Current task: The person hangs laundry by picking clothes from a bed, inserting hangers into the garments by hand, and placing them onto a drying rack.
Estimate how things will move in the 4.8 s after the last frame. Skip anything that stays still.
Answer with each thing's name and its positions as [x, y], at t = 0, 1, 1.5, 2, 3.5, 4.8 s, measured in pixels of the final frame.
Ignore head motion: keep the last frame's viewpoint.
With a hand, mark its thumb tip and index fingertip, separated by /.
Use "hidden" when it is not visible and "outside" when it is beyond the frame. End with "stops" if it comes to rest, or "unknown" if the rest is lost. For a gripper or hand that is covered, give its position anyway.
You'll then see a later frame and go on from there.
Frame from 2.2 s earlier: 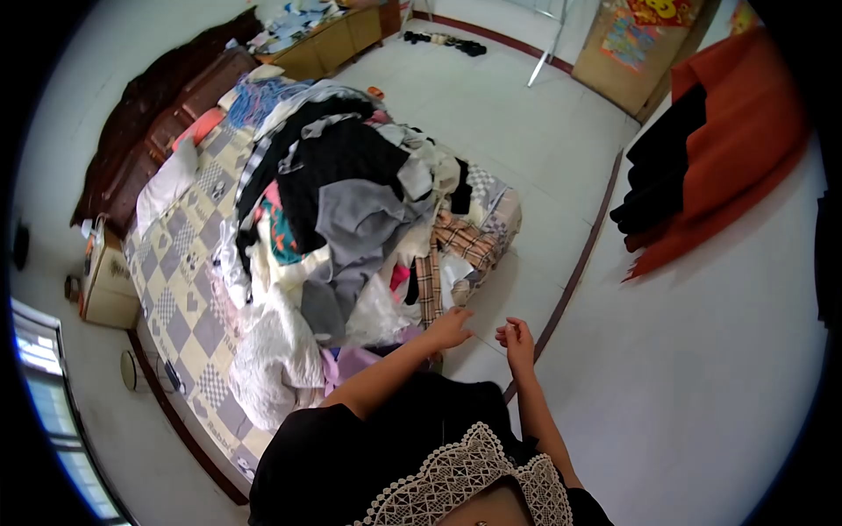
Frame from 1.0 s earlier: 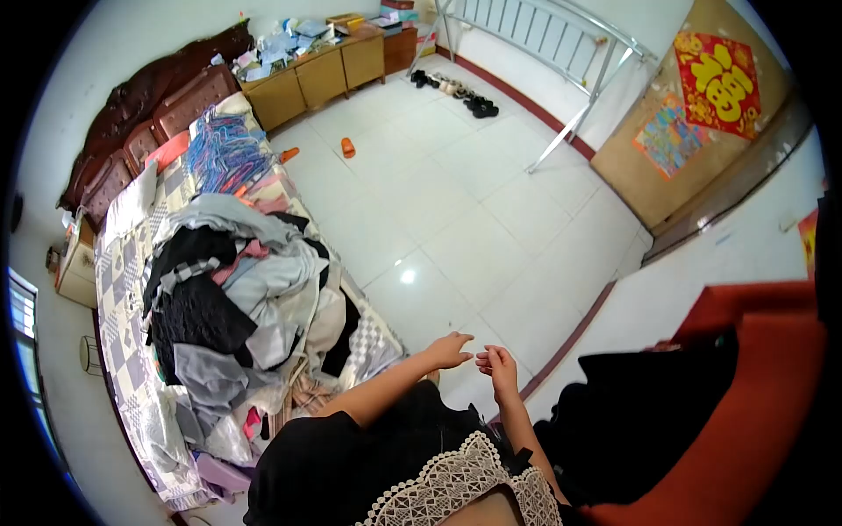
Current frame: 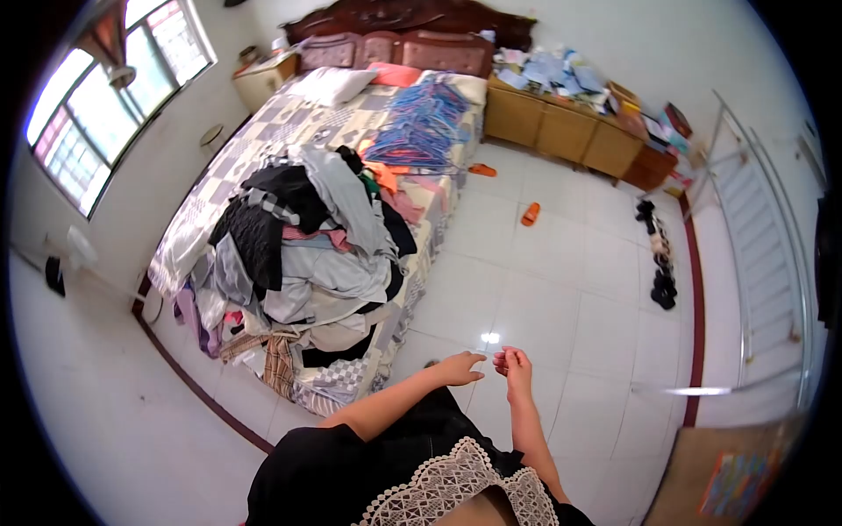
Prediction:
light gray camisole: [342, 191] [342, 191] [342, 191] [310, 185] [279, 189] [320, 64]
purple hanger: hidden hidden hidden hidden [397, 130] outside
left hand: [481, 375]/[483, 357] [415, 196]/[410, 193] [346, 170]/[325, 157] [334, 181]/[324, 185] [315, 158]/[310, 157] [276, 32]/[269, 33]
right hand: [511, 350]/[503, 349] [422, 191]/[419, 195] [434, 157]/[432, 159] [424, 142]/[428, 140] [393, 127]/[389, 125] [326, 2]/outside

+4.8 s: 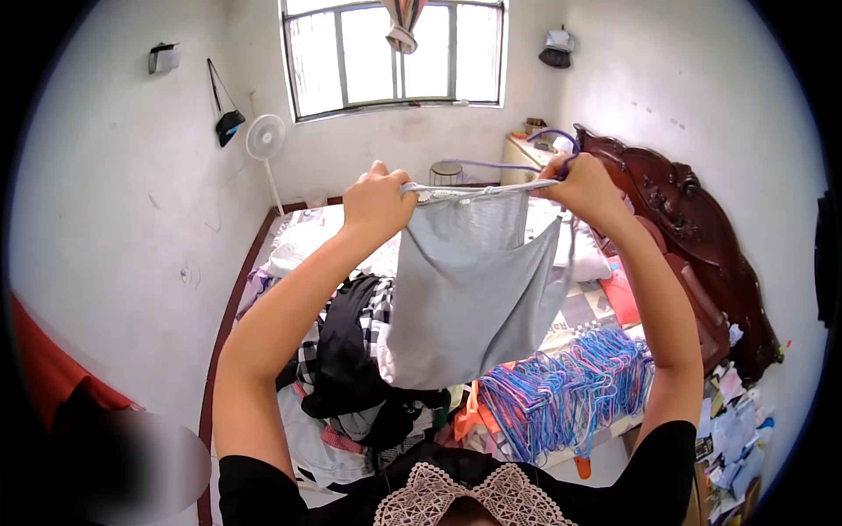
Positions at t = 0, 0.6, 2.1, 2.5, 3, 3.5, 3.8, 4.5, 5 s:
light gray camisole: [467, 289] [463, 303] [452, 270] [485, 288] [508, 315] [504, 368] [509, 392] [504, 159] [471, 288]
purple hanger: [520, 164] [511, 228] [549, 199] [547, 223] [528, 280] [521, 343] [510, 362] [499, 146] [450, 326]
left hand: [407, 193]/[400, 185] [479, 228]/[480, 232] [423, 274]/[445, 257] [474, 330]/[476, 347] [512, 380]/[519, 368] [508, 387]/[526, 368] [441, 398]/[448, 393] [385, 398]/[387, 391] [359, 406]/[344, 383]
right hand: [540, 194]/[551, 192] [511, 186]/[505, 188] [593, 142]/[573, 141] [558, 137]/[553, 140] [526, 195]/[543, 205] [526, 314]/[517, 319] [526, 336]/[517, 343] [505, 151]/[497, 143] [456, 342]/[452, 330]

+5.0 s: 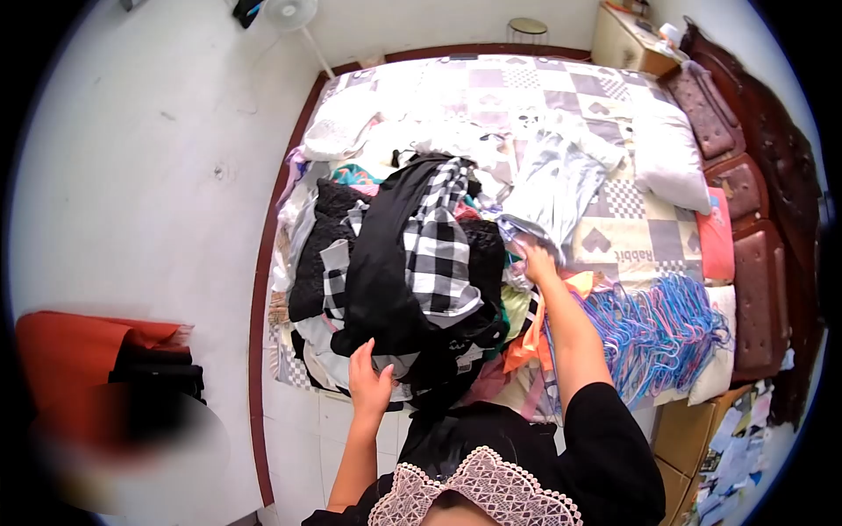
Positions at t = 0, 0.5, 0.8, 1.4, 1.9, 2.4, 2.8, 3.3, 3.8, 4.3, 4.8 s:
black garment with long straps: [382, 270] [382, 270] [377, 284] [400, 395] [448, 446] [522, 431] [546, 391] [504, 392] [564, 397] [560, 394] [542, 371]
purple hanger: hidden hidden hidden hidden hidden hidden hidden hidden hidden [573, 361] [590, 404]
left hand: [390, 370]/[372, 342] [373, 335]/[365, 325] [379, 348]/[380, 328] [423, 425]/[442, 421] [462, 414]/[468, 394] [455, 377]/[449, 364] [447, 347]/[452, 330] [452, 396]/[455, 385] [463, 403]/[470, 396] [491, 375]/[501, 361] [555, 320]/[546, 307]
right hand: [528, 264]/[526, 246] [502, 328]/[502, 318] [471, 357]/[470, 346] [441, 405]/[444, 376] [505, 438]/[529, 402] [619, 422]/[627, 404] [661, 403]/[682, 379] [552, 380]/[549, 377] [564, 386]/[572, 380] [569, 379]/[574, 374] [602, 431]/[601, 414]

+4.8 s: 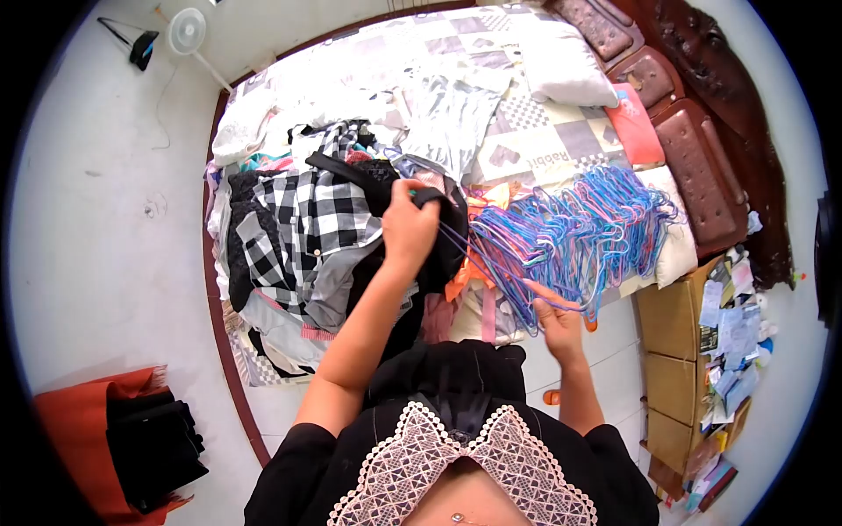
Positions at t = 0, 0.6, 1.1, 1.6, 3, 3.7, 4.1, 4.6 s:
black garment with long straps: [428, 243] [376, 180] [459, 177] [407, 240] [342, 275] [470, 195] [466, 220] [505, 88]
purple hanger: [507, 274] [529, 237] [552, 237] [557, 219] [597, 178] [598, 181] [591, 174] [571, 66]
left hand: [432, 198]/[420, 190] [404, 220]/[405, 206] [503, 207]/[467, 158] [424, 205]/[422, 175] [398, 187]/[396, 183] [473, 272]/[476, 248] [455, 281]/[456, 251] [393, 258]/[394, 243]
right hand: [533, 299]/[526, 282] [625, 235]/[602, 269] [603, 259]/[580, 265] [606, 218]/[602, 252] [642, 194]/[615, 182] [635, 154]/[614, 135] [625, 152]/[607, 144] [565, 26]/[565, 36]

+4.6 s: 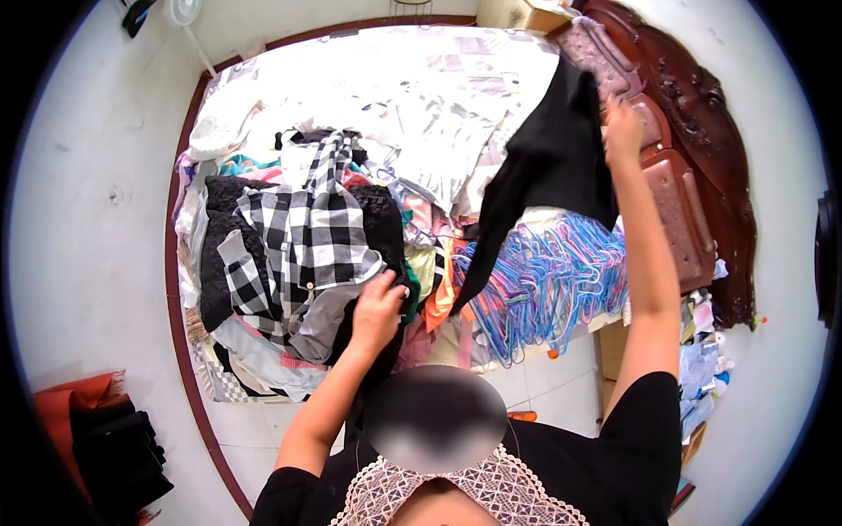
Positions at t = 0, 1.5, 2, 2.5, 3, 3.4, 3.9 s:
black garment with long straps: [553, 158] [440, 178] stops
black and white plaid shirt with gray hood: [305, 247] [302, 256] [323, 305] [379, 378] [406, 397] [350, 361] [337, 407]
purple hanger: [599, 131] [426, 231] stops
left hand: [397, 302]/[401, 288] [333, 326]/[300, 299] [294, 358]/[283, 356] [275, 395]/[248, 389] [375, 405]/[391, 372] [242, 357]/[275, 334] [262, 452]/[276, 422]
right hand: [608, 95]/[603, 103] [371, 250]/[375, 256] [405, 357]/[405, 343] [453, 342]/[425, 331] [539, 379]/[510, 316] [446, 363]/[418, 347] [361, 410]/[347, 364]

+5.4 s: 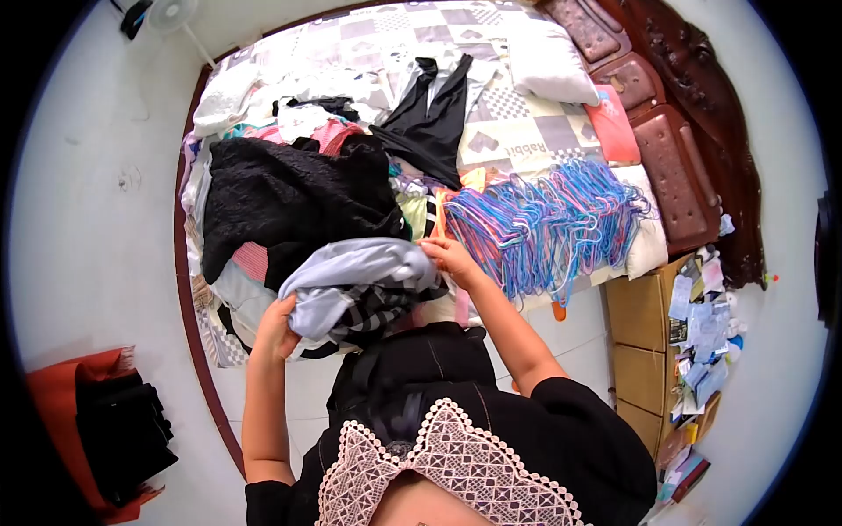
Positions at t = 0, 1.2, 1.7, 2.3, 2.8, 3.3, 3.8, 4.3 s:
black and white plaid shirt with gray hood: [358, 289] [393, 291] [348, 270] [299, 226] [323, 214] [347, 132] [419, 189] [377, 245]
purple hanger: hidden [480, 231] [465, 249] [437, 250] [438, 271] [385, 251] [467, 144] [550, 152]
left hand: [295, 293]/[306, 286] [358, 300]/[360, 287] [320, 232]/[321, 220] [348, 295]/[353, 270] [364, 288]/[341, 259] [394, 259]/[401, 244] [386, 293]/[385, 279] [253, 208]/[250, 203]
right hand: [424, 245]/[420, 245] [487, 256]/[496, 246] [532, 278]/[519, 264] [415, 278]/[415, 292] [438, 250]/[444, 283] [424, 192]/[446, 255] [457, 161]/[468, 160] [603, 156]/[591, 166]

